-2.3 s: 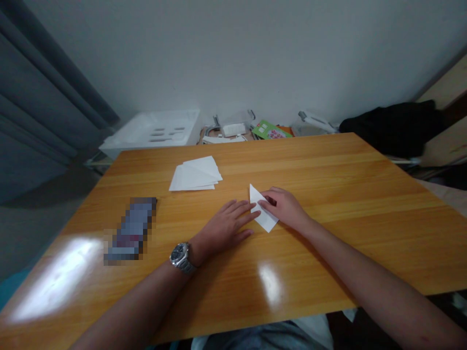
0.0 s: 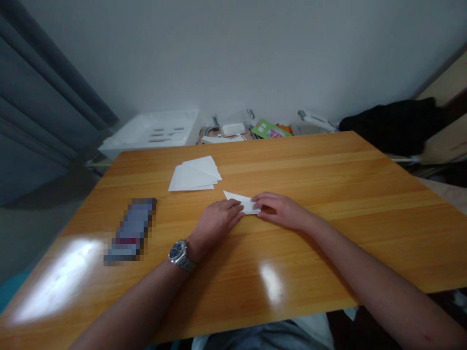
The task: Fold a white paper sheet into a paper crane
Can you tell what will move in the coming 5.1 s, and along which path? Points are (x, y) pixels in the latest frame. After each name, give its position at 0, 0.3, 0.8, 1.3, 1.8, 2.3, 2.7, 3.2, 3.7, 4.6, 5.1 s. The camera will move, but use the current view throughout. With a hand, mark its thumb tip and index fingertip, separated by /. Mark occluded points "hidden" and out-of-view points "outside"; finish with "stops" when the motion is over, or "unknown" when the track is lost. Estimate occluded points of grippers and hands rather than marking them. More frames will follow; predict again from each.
left hand: (243, 215)/(244, 209) (245, 219)/(247, 212) (250, 229)/(254, 216) (249, 230)/(255, 217) (248, 232)/(253, 221) (248, 232)/(253, 223) (247, 229)/(253, 217) (247, 231)/(253, 222) (248, 231)/(254, 224) (248, 234)/(256, 221) (246, 227)/(256, 219)
right hand: (259, 215)/(253, 213) (260, 207)/(256, 208) (260, 203)/(257, 202) (259, 203)/(260, 201) (260, 202)/(261, 202) (263, 204)/(264, 205) (263, 202)/(265, 204) (263, 202)/(265, 204) (259, 201)/(260, 203) (257, 201)/(259, 200) (257, 200)/(258, 199)

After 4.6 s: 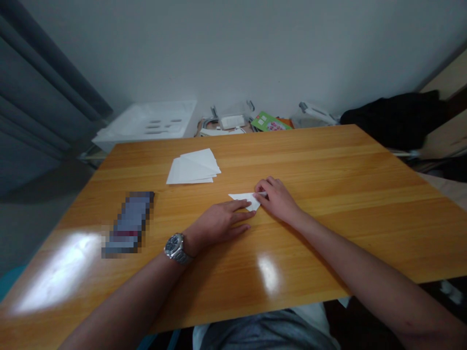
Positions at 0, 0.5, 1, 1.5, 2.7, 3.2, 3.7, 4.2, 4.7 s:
left hand: (247, 227)/(255, 214) (244, 220)/(255, 213) (246, 222)/(255, 212) (248, 221)/(254, 212) (246, 218)/(251, 205) stops
right hand: (256, 195)/(258, 194) (256, 194)/(257, 193) (257, 193)/(258, 192) (256, 193)/(258, 192) (262, 207)/(252, 192) (267, 195)/(258, 186) (271, 186)/(262, 176) (262, 204)/(251, 198) (268, 191)/(260, 183)

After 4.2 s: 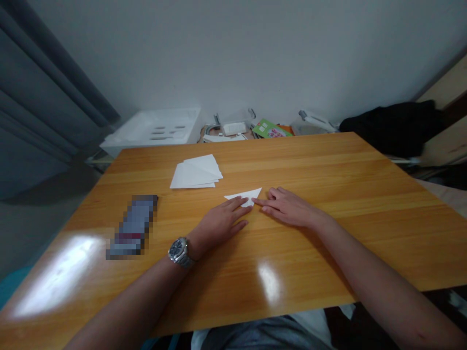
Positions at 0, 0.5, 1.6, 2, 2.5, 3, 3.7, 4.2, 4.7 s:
right hand: (264, 209)/(252, 203) (269, 196)/(261, 188) (269, 197)/(261, 188) (269, 196)/(261, 188) (262, 212)/(252, 201) (267, 200)/(260, 190) (263, 227)/(251, 206) (267, 199)/(259, 189) (263, 208)/(256, 202)

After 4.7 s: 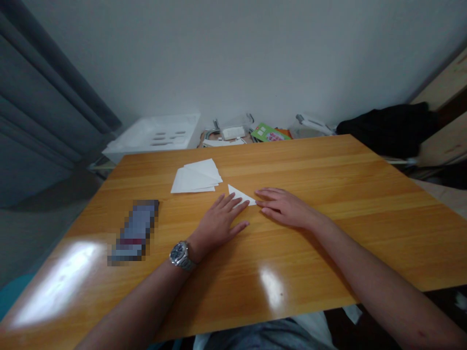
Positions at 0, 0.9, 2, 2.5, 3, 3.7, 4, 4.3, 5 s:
folded white origami paper: (241, 196) (243, 203) (244, 207) (247, 205) (244, 202) (248, 201) (248, 203) (246, 209) (250, 214)
left hand: (247, 224)/(249, 203) (243, 218)/(244, 204) (242, 215)/(244, 209) (242, 212)/(244, 208) (237, 205)/(235, 205) (240, 207)/(238, 206) (243, 212)/(244, 207) (243, 216)/(245, 212) (240, 221)/(246, 216)
right hand: (263, 210)/(256, 205) (261, 210)/(252, 207) (255, 209)/(252, 211) (255, 204)/(253, 206) (253, 209)/(247, 202) (252, 212)/(247, 209) (254, 210)/(251, 210) (255, 212)/(253, 214) (257, 217)/(255, 216)

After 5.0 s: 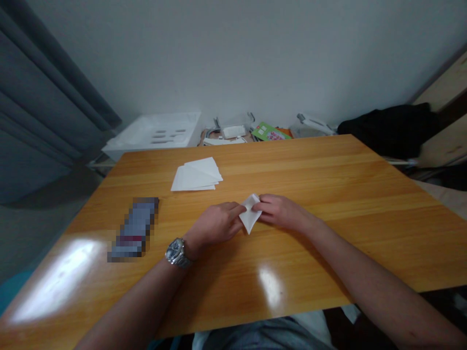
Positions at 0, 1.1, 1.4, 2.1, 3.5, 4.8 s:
folded white origami paper: (250, 213) (247, 205) (245, 202) (248, 195) (251, 201) (248, 211)
left hand: (239, 220)/(246, 215) (244, 217)/(244, 215) (247, 214)/(242, 200) (250, 211)/(239, 191) (247, 213)/(243, 209) (240, 201)/(235, 206)
right hand: (256, 216)/(255, 215) (254, 214)/(253, 216) (253, 211)/(253, 209) (253, 202)/(258, 199) (255, 200)/(258, 194) (253, 205)/(256, 206)

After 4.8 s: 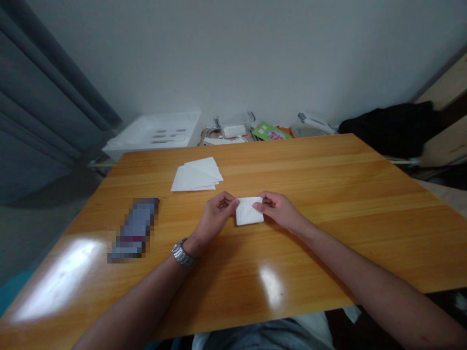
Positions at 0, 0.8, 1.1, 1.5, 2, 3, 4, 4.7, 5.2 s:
folded white origami paper: (249, 211) (253, 203) (243, 195) (243, 194) (244, 195) (242, 195) (246, 198) (243, 201) (245, 209)
left hand: (240, 201)/(235, 206) (241, 226)/(255, 216) (246, 221)/(251, 206) (243, 222)/(250, 209) (242, 223)/(250, 208) (242, 225)/(249, 209) (242, 218)/(245, 202) (242, 216)/(244, 200) (245, 222)/(245, 210)
right hand: (253, 206)/(257, 206) (259, 197)/(258, 192) (259, 208)/(251, 200) (255, 213)/(247, 203) (264, 200)/(257, 192) (256, 217)/(247, 204) (257, 221)/(247, 210) (257, 216)/(246, 208) (259, 213)/(249, 207)

